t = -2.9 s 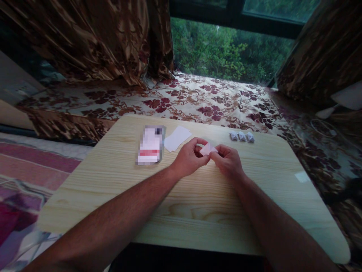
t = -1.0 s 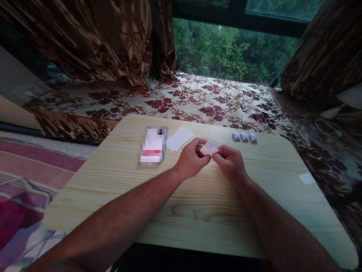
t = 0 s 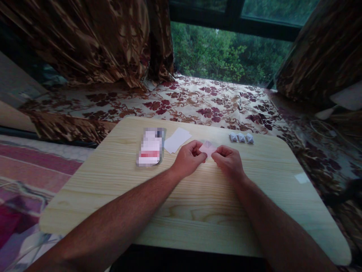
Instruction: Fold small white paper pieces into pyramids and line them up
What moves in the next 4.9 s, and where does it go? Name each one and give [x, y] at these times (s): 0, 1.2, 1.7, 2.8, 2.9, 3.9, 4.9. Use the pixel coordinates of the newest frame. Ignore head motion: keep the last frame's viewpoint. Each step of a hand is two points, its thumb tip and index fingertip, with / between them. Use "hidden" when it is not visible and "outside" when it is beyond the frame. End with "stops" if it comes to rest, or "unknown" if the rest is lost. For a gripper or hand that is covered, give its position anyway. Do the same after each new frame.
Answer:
small folded white paper: [208, 149] [209, 156] [203, 155] [201, 151] [200, 151] [204, 148] [205, 149]
left hand: [208, 156]/[207, 151] [211, 155]/[207, 161] [207, 150]/[204, 155] [207, 155]/[207, 154] [207, 155]/[207, 155] [206, 155]/[205, 156] [211, 155]/[209, 157]
right hand: [213, 155]/[217, 159] [211, 153]/[211, 152] [208, 155]/[210, 152] [210, 154]/[207, 151] [210, 154]/[206, 154] [212, 154]/[209, 155] [213, 156]/[209, 158]

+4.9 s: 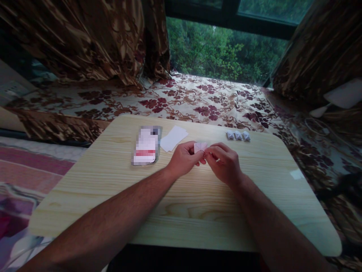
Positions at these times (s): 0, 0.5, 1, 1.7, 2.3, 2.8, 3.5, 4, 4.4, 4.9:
small folded white paper: [201, 147] [199, 152] [201, 164] [199, 171] [201, 174] [201, 174] [202, 175] [202, 174] [202, 173] [204, 171]
left hand: [207, 152]/[205, 154] [205, 151]/[203, 153] [204, 158]/[203, 162] [200, 167]/[202, 169] [200, 170]/[202, 172] [200, 169]/[200, 173] [201, 170]/[201, 173] [201, 169]/[201, 173] [200, 169]/[201, 173] [204, 169]/[203, 171]
right hand: [209, 154]/[205, 156] [209, 153]/[205, 156] [209, 159]/[207, 160] [207, 165]/[205, 166] [206, 166]/[206, 168] [207, 166]/[206, 168] [207, 168]/[206, 167] [207, 168]/[206, 166] [207, 168]/[207, 162] [207, 165]/[209, 159]

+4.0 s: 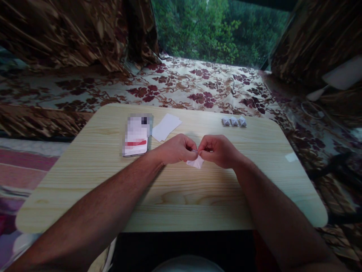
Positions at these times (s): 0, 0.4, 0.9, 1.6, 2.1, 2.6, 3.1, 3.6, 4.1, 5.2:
small folded white paper: [196, 162] [196, 161] [198, 158] [198, 153] [198, 152] [200, 153] [198, 143] [196, 142] stops
left hand: [195, 157]/[196, 160] [194, 157]/[195, 161] [198, 156]/[197, 158] [201, 151]/[197, 152] [201, 149]/[197, 152] [202, 150]/[198, 153] [202, 147]/[198, 149] [202, 144]/[197, 147] [202, 144]/[196, 149] [199, 144]/[196, 148]
right hand: [201, 155]/[200, 154] [201, 155]/[201, 149] [201, 153]/[203, 146] [202, 146]/[201, 138] [202, 148]/[201, 139] [201, 147]/[204, 136] [201, 143]/[203, 134] [201, 141]/[205, 139] [202, 142]/[203, 136] [200, 141]/[202, 136]

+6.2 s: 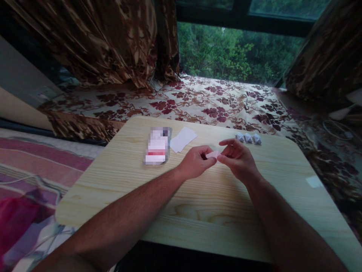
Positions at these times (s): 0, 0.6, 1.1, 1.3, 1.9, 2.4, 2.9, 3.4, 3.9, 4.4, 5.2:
small folded white paper: [213, 154] [210, 148] stops
left hand: [216, 159]/[212, 161] [211, 151]/[208, 151] [212, 154]/[209, 154] [213, 153]/[210, 155] [213, 154]/[211, 158] [211, 154]/[209, 158] [210, 154]/[210, 158] [211, 155]/[210, 157] [214, 154]/[212, 158] [212, 154]/[212, 157] [213, 151]/[212, 157]
right hand: [218, 157]/[221, 145] [216, 154]/[220, 151] [215, 155]/[217, 155] [216, 155]/[217, 156] [215, 155]/[216, 155] [216, 155]/[216, 156] [218, 155]/[216, 159] [217, 158]/[214, 159] [218, 157]/[214, 156] [217, 157]/[213, 156] [217, 158]/[210, 159]

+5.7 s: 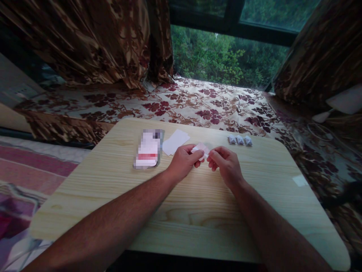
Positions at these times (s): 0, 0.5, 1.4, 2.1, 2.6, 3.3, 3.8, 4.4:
left hand: [204, 153]/[203, 158] [206, 156]/[204, 159] [205, 156]/[204, 159] [207, 158]/[206, 157] [208, 155]/[205, 157] [205, 158]/[204, 159] [204, 159]/[204, 160] [204, 161]/[204, 161]
right hand: [210, 152]/[210, 158] [208, 157]/[210, 162] [207, 157]/[208, 162] [209, 156]/[210, 162] [207, 158]/[209, 163] [207, 159]/[209, 164] stops

